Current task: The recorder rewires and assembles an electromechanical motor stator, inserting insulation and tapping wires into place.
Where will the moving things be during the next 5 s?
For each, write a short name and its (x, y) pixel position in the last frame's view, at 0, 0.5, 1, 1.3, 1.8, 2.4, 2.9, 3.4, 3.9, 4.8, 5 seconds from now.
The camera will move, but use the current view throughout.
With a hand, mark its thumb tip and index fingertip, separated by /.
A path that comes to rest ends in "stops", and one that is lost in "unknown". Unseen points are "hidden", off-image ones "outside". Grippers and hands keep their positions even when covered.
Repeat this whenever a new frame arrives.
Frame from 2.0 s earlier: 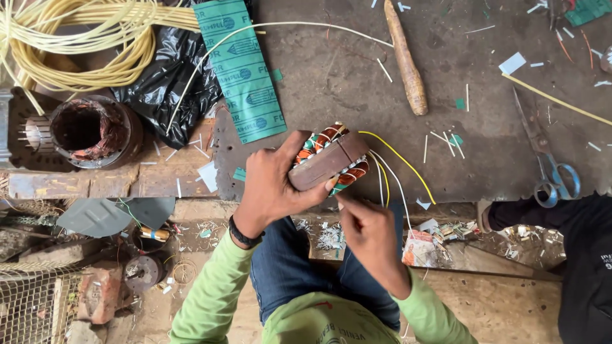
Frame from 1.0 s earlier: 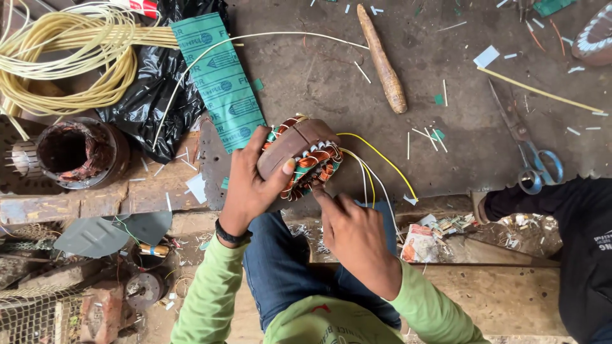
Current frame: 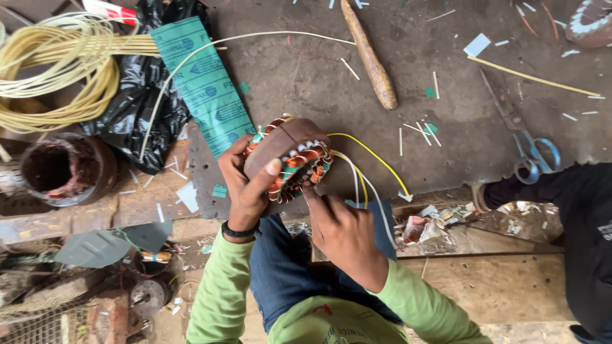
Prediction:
copper-wound motor stator with yellow and white leads: (289, 157) (297, 166) (307, 164) (306, 165) (302, 162) (302, 164) (300, 164) (287, 156) (294, 159) (291, 160) (278, 161)
thin metal poking tool: hidden hidden (333, 206) (327, 202) (316, 194) (314, 194) hidden hidden hidden hidden (312, 194)
left hand: (275, 166)/(271, 149) (296, 182)/(273, 167) (325, 175)/(299, 158) (314, 182)/(280, 162) (314, 182)/(280, 156) (314, 184)/(279, 161) (311, 184)/(281, 158) (287, 166)/(276, 148) (301, 175)/(280, 158) (289, 166)/(272, 153) (267, 173)/(257, 153)
right hand: (312, 206)/(305, 184) (320, 214)/(313, 196) (352, 232)/(344, 207) (333, 216)/(325, 192) (331, 218)/(322, 194) (330, 218)/(320, 196) (332, 219)/(315, 197) (324, 226)/(308, 184) (321, 211)/(309, 184) (321, 217)/(311, 191) (334, 229)/(323, 202)

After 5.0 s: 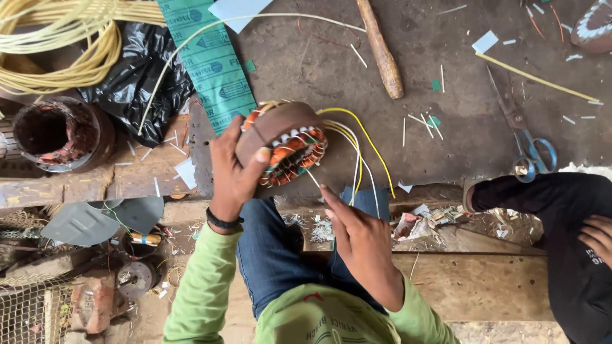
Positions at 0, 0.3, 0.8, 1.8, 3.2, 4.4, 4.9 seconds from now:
copper-wound motor stator with yellow and white leads: (282, 141) (288, 151) (290, 153) (293, 154) (296, 144) (288, 151) (289, 153)
thin metal poking tool: (313, 179) (307, 180) (307, 184) hidden hidden (303, 186) (301, 188)
left hand: (271, 152)/(260, 132) (275, 166)/(253, 132) (287, 179)/(265, 143) (293, 177)/(272, 140) (319, 151)/(294, 111) (299, 165)/(266, 137) (300, 169)/(265, 130)
right hand: (332, 215)/(324, 187) (324, 212)/(315, 184) (319, 213)/(310, 187) (312, 204)/(306, 189) (303, 198)/(301, 187) (317, 211)/(308, 191) (314, 211)/(307, 192)

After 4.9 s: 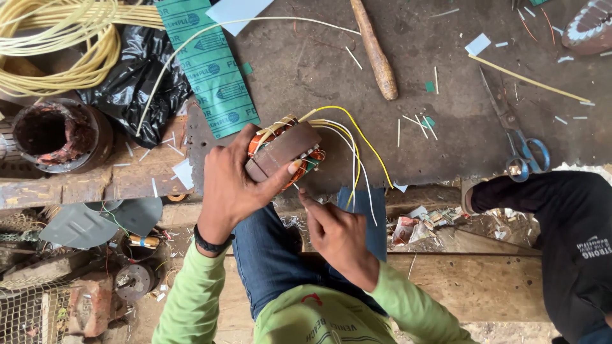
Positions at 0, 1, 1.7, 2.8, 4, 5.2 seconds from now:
copper-wound motor stator with yellow and white leads: (284, 152) (277, 149) (287, 151) (284, 148) (289, 144) (287, 137)
left hand: (295, 167)/(260, 130) (277, 153)/(268, 130) (292, 165)/(272, 148) (285, 170)/(255, 141) (293, 162)/(274, 148) (298, 149)/(270, 107)
right hand: (309, 210)/(302, 191) (297, 201)/(290, 183) (304, 204)/(297, 184) (318, 207)/(306, 183) (298, 186)/(296, 184) (326, 207)/(317, 188)

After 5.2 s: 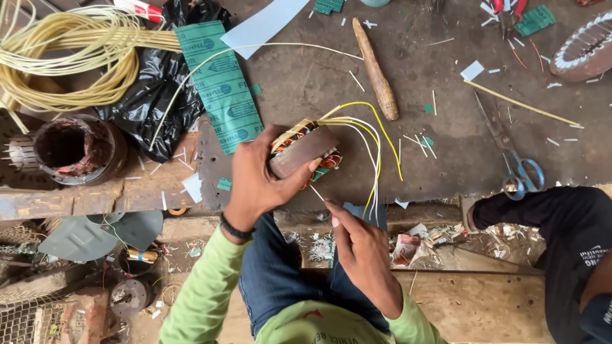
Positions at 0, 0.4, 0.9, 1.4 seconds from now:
left hand: (313, 162)/(288, 124) (309, 171)/(286, 146) stops

